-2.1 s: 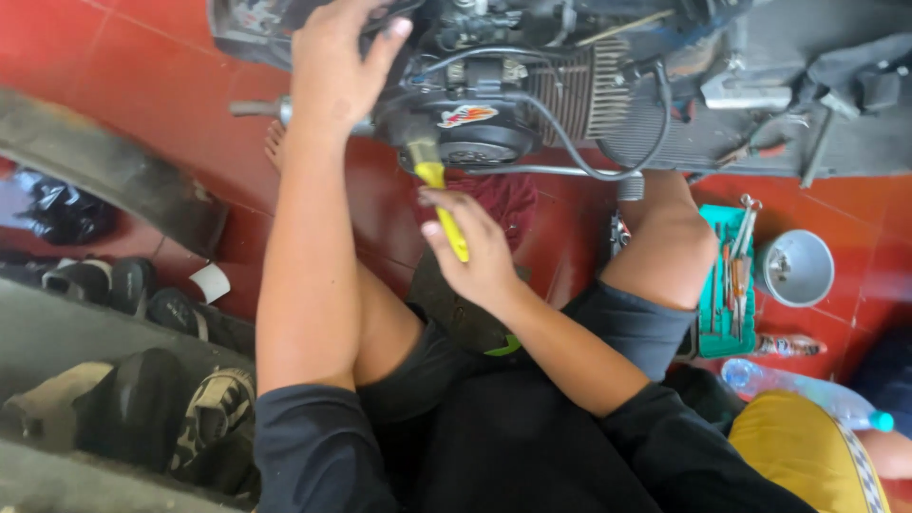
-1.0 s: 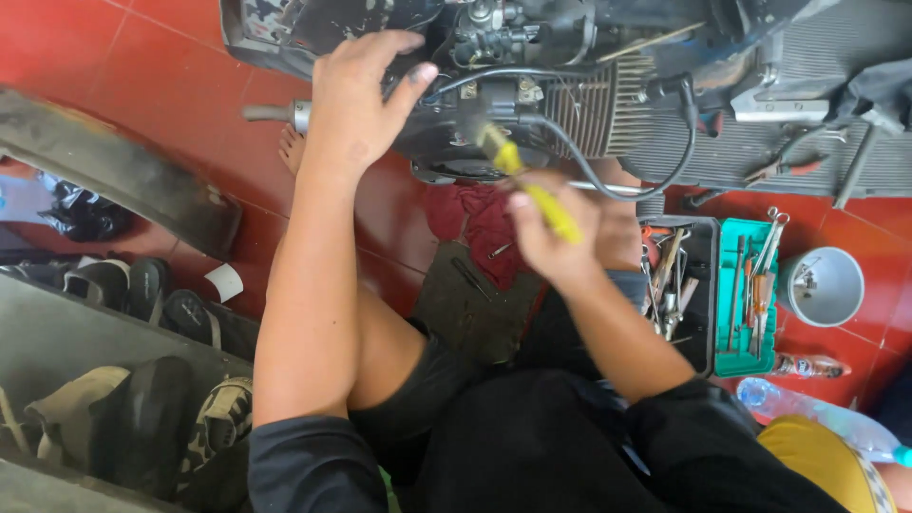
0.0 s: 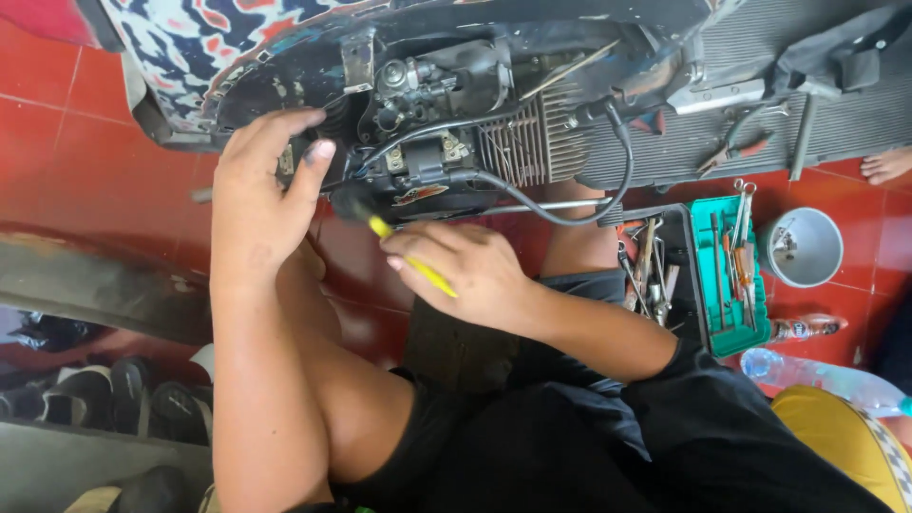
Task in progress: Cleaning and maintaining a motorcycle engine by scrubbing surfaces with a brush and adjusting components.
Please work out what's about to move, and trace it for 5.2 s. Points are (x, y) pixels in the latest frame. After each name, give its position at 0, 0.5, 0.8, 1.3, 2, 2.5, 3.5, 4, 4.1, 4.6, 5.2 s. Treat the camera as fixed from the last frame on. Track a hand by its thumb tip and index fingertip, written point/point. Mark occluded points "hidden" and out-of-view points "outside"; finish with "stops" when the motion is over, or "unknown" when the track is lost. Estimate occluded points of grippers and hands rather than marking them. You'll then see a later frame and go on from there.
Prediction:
yellow-handled paintbrush: (395, 242) (404, 210) (394, 133) (349, 129) (309, 129) (316, 168) (294, 224) (302, 173) (313, 158) (297, 178) (297, 174)
left hand: (327, 146)/(326, 120) (319, 158)/(307, 124) (309, 153)/(297, 121) (302, 145)/(292, 116) (276, 132)/(266, 103) (248, 121)/(224, 84) (210, 120)/(203, 103) (212, 126)/(211, 108) (213, 125)/(212, 109) (221, 131)/(209, 109) (259, 161)/(263, 132)
right hand: (399, 258)/(394, 252) (408, 228)/(405, 216) (394, 131)/(395, 118) (367, 148)/(356, 117) (314, 141)/(307, 123) (323, 182)/(313, 166) (306, 223)/(288, 211) (315, 179)/(302, 171) (322, 166)/(306, 158) (316, 184)/(298, 180) (317, 169)/(296, 158)

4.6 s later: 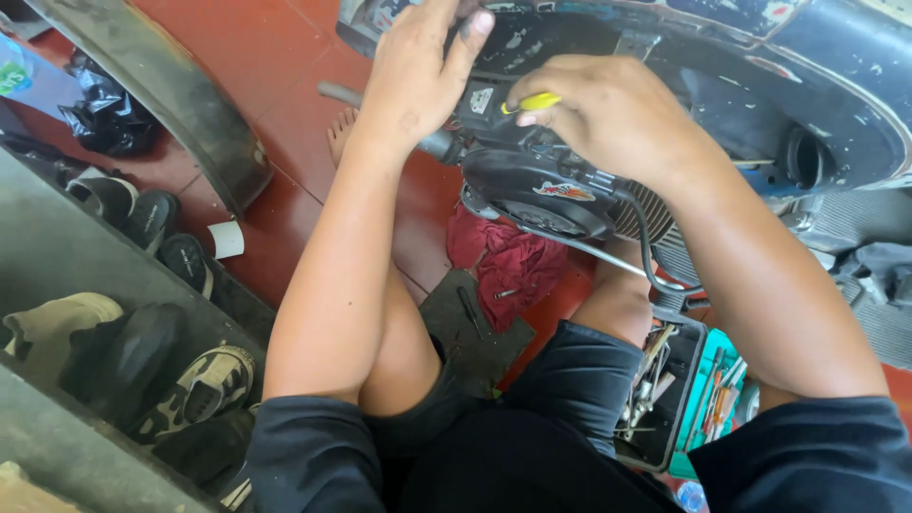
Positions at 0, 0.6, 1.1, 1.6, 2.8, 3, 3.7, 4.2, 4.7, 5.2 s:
yellow-handled paintbrush: (519, 105) (528, 102) (522, 73) (540, 69) (449, 205) (448, 188) (416, 189) (456, 197) (429, 197) (457, 205)
left hand: (481, 25)/(472, 0) (455, 71)/(469, 50) (455, 68)/(464, 41) (455, 68)/(465, 40) (446, 68)/(454, 36) (448, 65)/(455, 34) (451, 70)/(457, 37) (448, 69)/(455, 34) (448, 66)/(458, 28) (464, 77)/(473, 32)
right hand: (530, 121)/(518, 108) (550, 108)/(536, 89) (544, 86)/(536, 64) (552, 84)/(553, 60) (418, 242)/(434, 214) (401, 217)/(430, 190) (395, 219)/(412, 199) (453, 202)/(456, 209) (418, 216)/(429, 205) (443, 228)/(457, 224)

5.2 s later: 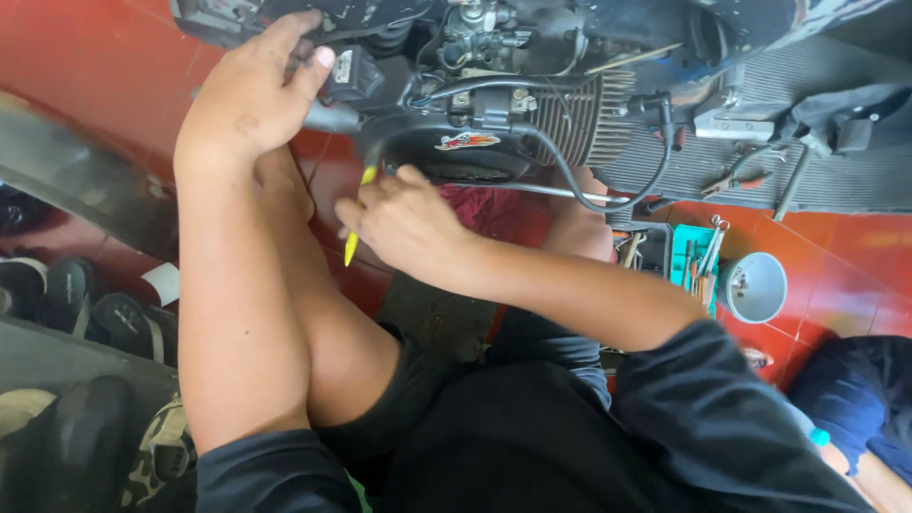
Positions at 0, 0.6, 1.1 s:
yellow-handled paintbrush: (363, 197) (401, 266) (418, 328)
left hand: (317, 68)/(309, 19) (342, 81)/(334, 34) (366, 83)/(360, 45)
right hand: (358, 224)/(370, 215) (393, 304)/(397, 281) (413, 359)/(414, 335)

